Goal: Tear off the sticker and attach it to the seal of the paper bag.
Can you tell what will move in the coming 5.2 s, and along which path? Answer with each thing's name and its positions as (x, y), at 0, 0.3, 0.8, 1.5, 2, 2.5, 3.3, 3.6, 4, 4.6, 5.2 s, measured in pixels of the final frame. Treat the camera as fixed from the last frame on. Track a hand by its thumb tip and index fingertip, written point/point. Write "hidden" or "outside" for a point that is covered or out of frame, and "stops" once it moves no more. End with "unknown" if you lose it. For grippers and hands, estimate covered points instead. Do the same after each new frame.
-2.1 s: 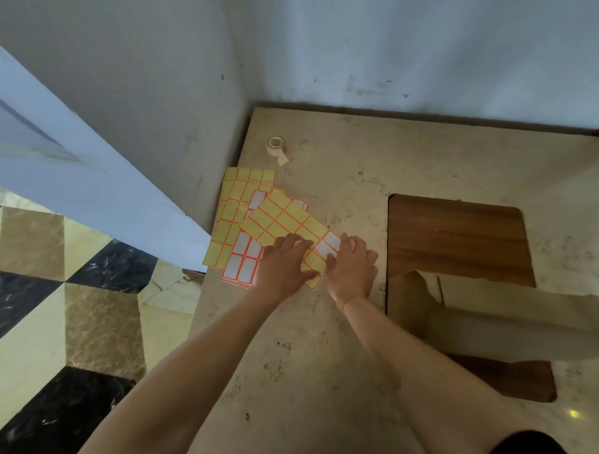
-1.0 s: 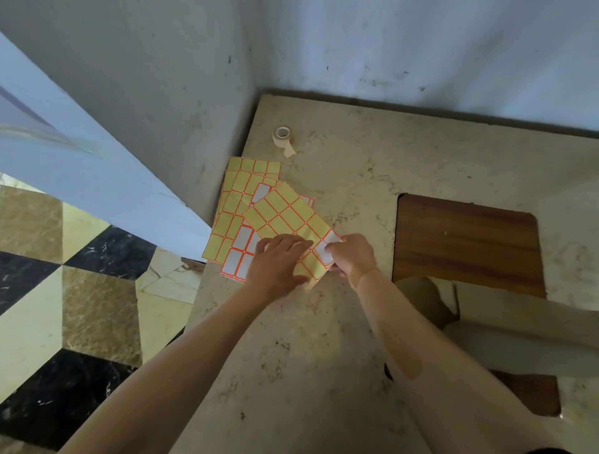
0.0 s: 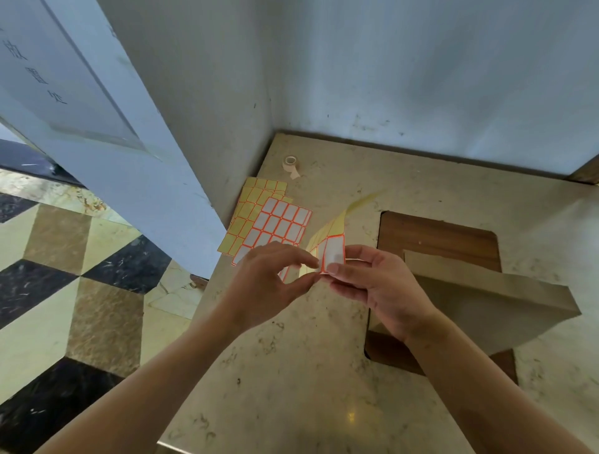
yellow sticker backing sheet: (328, 236) (331, 233) (325, 234) (306, 275) (298, 257) (300, 207) (308, 236) stops
white sticker with red border: (320, 255) (324, 262) (319, 262) (294, 257) (274, 247) (259, 229) (331, 226) (406, 222) (460, 252) hidden hidden
brown paper bag: (477, 304) (477, 304) (477, 304) (477, 304) (477, 304) (477, 304) (477, 304) (446, 306) (446, 310) (456, 321) (455, 321)
left hand: (320, 277)/(318, 264) (322, 283)/(324, 267) (317, 281)/(320, 275) (284, 253)/(285, 254) (262, 249)/(264, 246) (251, 228)/(250, 229) (325, 221)/(323, 219) (396, 216)/(394, 214) (452, 242)/(447, 242) (454, 303)/(462, 306) (482, 304)/(470, 307)
right hand: (331, 268)/(329, 252) (329, 277)/(329, 258) (324, 277)/(323, 257) (323, 249)/(315, 240) (324, 235)/(316, 228) (320, 218)/(320, 209) (438, 288)/(426, 273) (506, 311)/(502, 283) (497, 313)/(486, 301) (501, 332)/(491, 329) (500, 333)/(490, 333)

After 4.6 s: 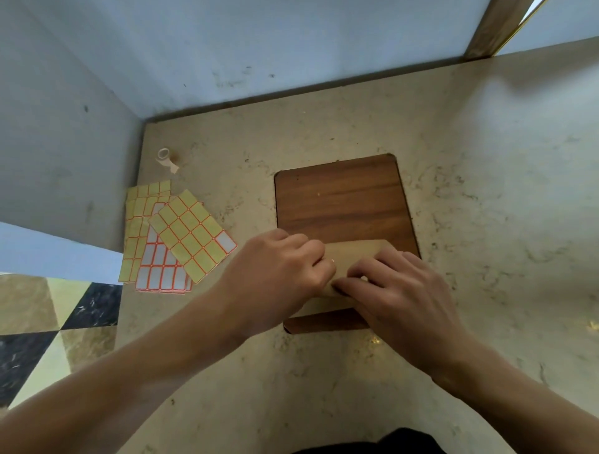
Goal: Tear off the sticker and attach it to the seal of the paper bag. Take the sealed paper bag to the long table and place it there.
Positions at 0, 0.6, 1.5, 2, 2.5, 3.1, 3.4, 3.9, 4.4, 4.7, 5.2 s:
white sticker with red border: hidden hidden (329, 277) (321, 277) (321, 285) (317, 282) (318, 277) (315, 267) hidden hidden hidden
brown paper bag: (342, 276) (341, 277) (338, 279) (337, 278) (339, 280) (333, 279) (330, 278) (333, 278) (326, 289) (324, 328) outside
left hand: (304, 275)/(312, 274) (330, 266)/(324, 271) (333, 289)/(333, 288) (304, 310)/(321, 287) (306, 318)/(332, 265) (291, 306)/(308, 292) (270, 295)/(277, 281) (256, 282)/(254, 272) (233, 271)/(231, 273) (190, 320)/(185, 336) outside
right hand: (352, 290)/(347, 287) (351, 291)/(347, 292) (350, 295)/(346, 292) (351, 303)/(331, 286) (352, 300)/(330, 287) (352, 300)/(331, 286) (351, 291)/(343, 282) (402, 278)/(396, 267) (399, 271)/(397, 264) (425, 307)/(427, 310) outside

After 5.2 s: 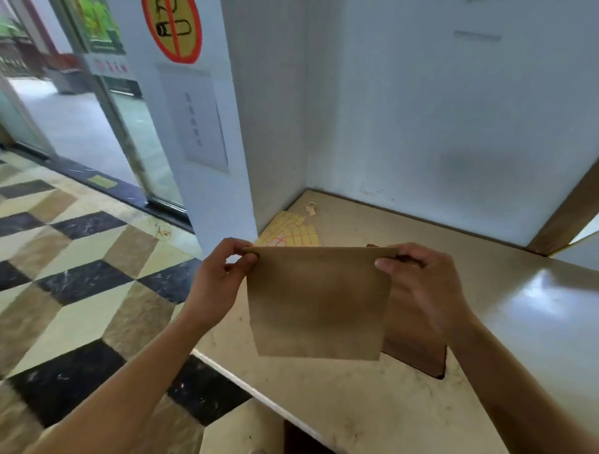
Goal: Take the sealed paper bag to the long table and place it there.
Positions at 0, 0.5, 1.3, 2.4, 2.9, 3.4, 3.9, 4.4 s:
brown paper bag: (318, 302) (56, 423) hidden hidden hidden hidden hidden hidden
left hand: (252, 253)/(256, 253) outside unknown
right hand: (376, 265)/(378, 255) (118, 329)/(113, 317) unknown

